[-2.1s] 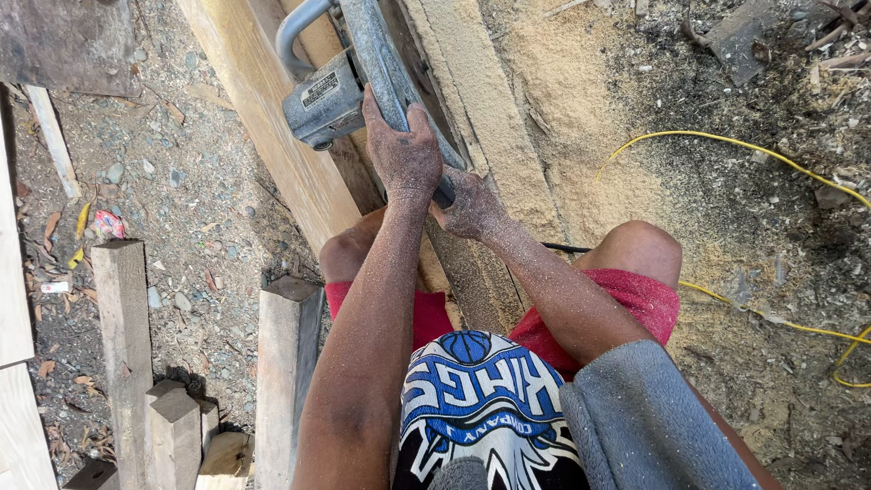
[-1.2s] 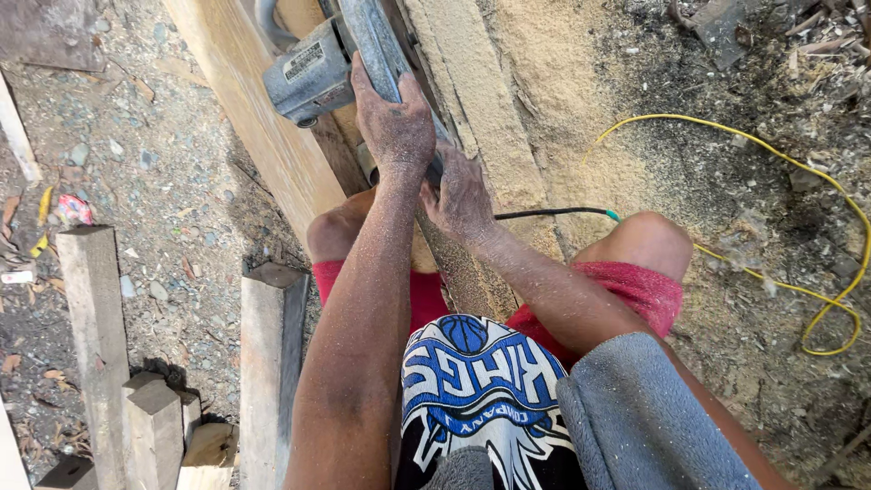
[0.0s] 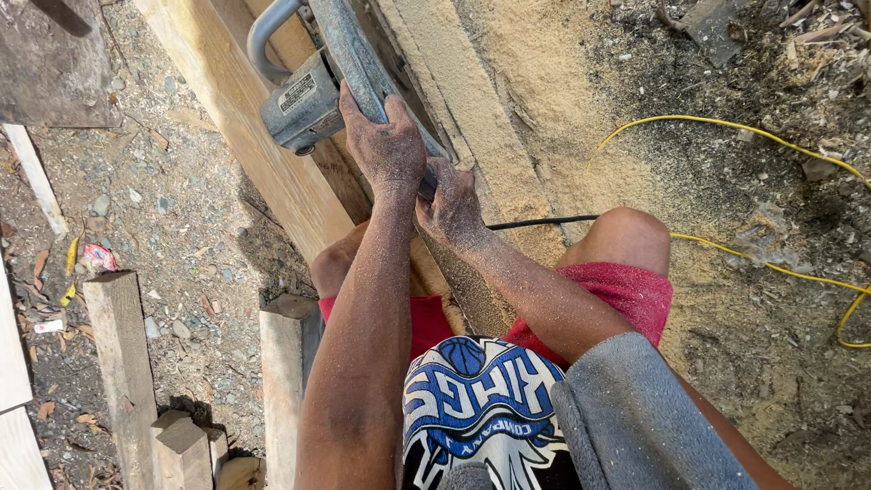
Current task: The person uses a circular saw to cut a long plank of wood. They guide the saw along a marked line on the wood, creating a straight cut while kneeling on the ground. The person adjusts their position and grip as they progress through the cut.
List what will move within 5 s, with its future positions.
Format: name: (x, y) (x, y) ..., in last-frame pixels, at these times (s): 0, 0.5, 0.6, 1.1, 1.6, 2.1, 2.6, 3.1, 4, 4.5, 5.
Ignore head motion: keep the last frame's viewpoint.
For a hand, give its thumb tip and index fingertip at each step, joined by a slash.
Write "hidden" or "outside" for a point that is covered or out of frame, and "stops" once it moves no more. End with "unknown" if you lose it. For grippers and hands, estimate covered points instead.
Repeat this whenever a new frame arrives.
gray circular saw: (335, 68) (337, 66) (337, 66) (333, 61) (330, 54) (331, 51) (327, 54) (322, 48) (320, 46) (321, 50) (320, 38)
left hand: (389, 98)/(339, 76) (389, 98)/(340, 77) (389, 100)/(341, 80) (384, 94)/(337, 72) (380, 88)/(332, 62) (380, 86)/(335, 61) (380, 84)/(333, 59) (380, 80)/(328, 58) (373, 73)/(326, 52) (368, 68)/(322, 47) (367, 65)/(323, 41)
right hand: (415, 194)/(424, 166) (417, 195)/(424, 165) (419, 194)/(423, 165) (413, 189)/(420, 160) (410, 186)/(416, 158) (406, 182)/(416, 151) (413, 181)/(420, 164) (410, 179)/(418, 158) (406, 183)/(414, 149) (411, 177)/(414, 147) (407, 172)/(414, 137)

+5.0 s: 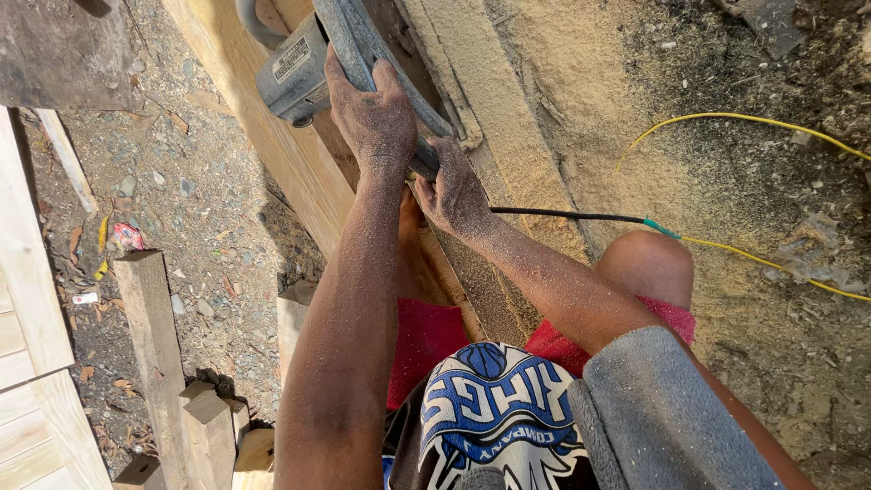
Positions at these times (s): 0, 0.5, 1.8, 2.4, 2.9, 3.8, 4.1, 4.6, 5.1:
gray circular saw: (327, 35) (317, 31) (319, 36) (318, 27) (311, 20) (315, 37) (312, 42) (312, 4) outside
black and yellow power cord: (648, 222) (648, 222) (648, 222) (648, 222) (648, 222) (655, 221) (704, 140) (577, 142) (577, 142)
left hand: (376, 65)/(330, 38) (370, 57)/(322, 29) (370, 53)/(323, 27) (369, 49)/(317, 25) (361, 44)/(312, 19) (348, 29)/(291, 5) (363, 19)/outside (368, 37)/(308, 16) (363, 20)/outside
right hand: (419, 176)/(427, 140) (414, 170)/(422, 134) (416, 169)/(425, 133) (416, 169)/(425, 133) (411, 161)/(417, 130) (543, 182)/(550, 174) (489, 192)/(506, 132) (403, 137)/(413, 119) (403, 120)/(416, 106)

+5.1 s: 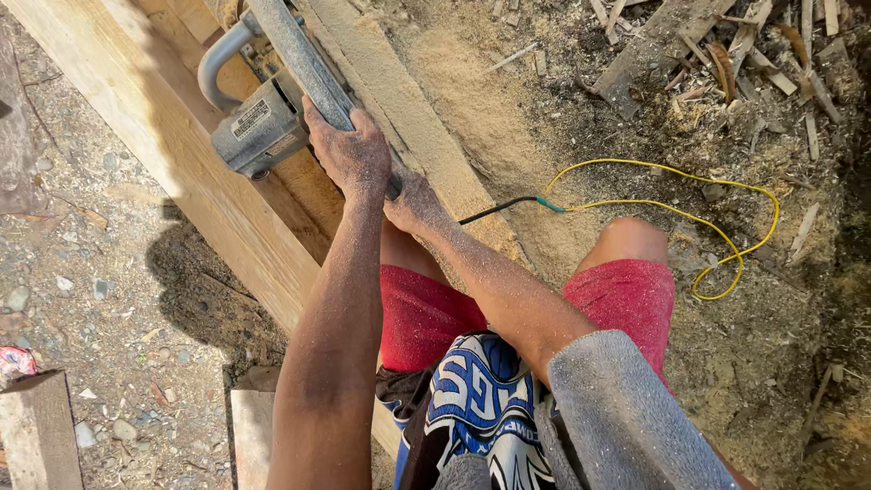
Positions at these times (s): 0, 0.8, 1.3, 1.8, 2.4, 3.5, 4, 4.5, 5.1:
gray circular saw: (291, 90) (291, 104) (290, 89) (291, 79) (288, 84) (288, 86) (284, 80) (282, 77) (281, 72)
left hand: (351, 118)/(299, 102) (353, 131)/(303, 107) (347, 125)/(302, 101) (346, 116)/(297, 94) (345, 114)/(294, 93) (333, 111)/(283, 89) (335, 105)/(284, 83) (332, 105)/(283, 85) (330, 99)/(280, 74)
right hand: (377, 193)/(384, 182) (378, 211)/(379, 192) (368, 201)/(375, 184) (364, 194)/(374, 186) (360, 199)/(369, 184) (357, 201)/(365, 176) (356, 199)/(369, 169) stops

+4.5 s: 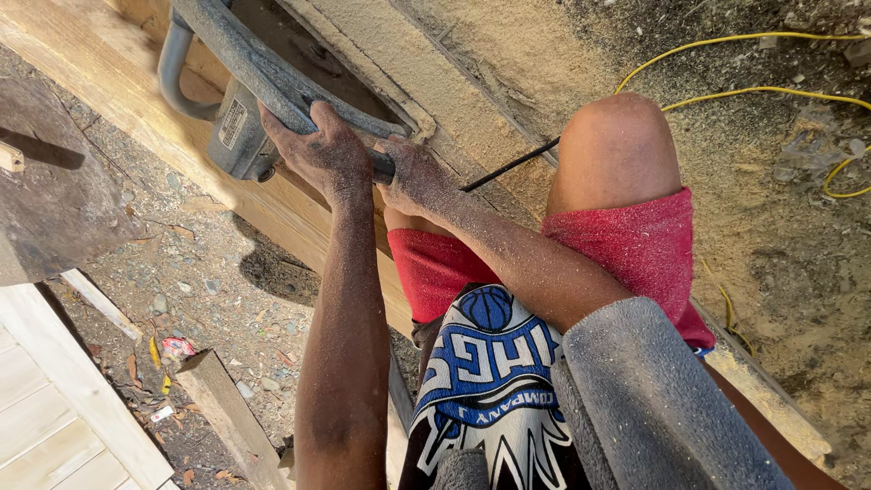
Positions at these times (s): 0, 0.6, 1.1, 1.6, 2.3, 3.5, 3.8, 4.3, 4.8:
gray circular saw: (259, 84) (255, 81) (251, 76) (246, 85) (246, 88) (233, 68) (233, 64) (224, 58) (221, 53)
black and yellow power cord: (554, 143) (554, 143) (554, 143) outside (573, 58) stops
left hand: (317, 109)/(260, 100) (312, 104)/(252, 91) (312, 104)/(257, 95) (312, 94)/(247, 91) (311, 104)/(248, 92) (302, 99)/(243, 79) (306, 102)/(242, 80) (299, 94)/(239, 69) (293, 90)/(233, 64)
right hand: (379, 178)/(386, 147) (377, 179)/(379, 147) (391, 183)/(395, 144) (595, 24)/outside (362, 180)/(379, 144) (384, 195)/(367, 146) (378, 190)/(370, 153) (373, 189)/(367, 151) (366, 186)/(362, 151)

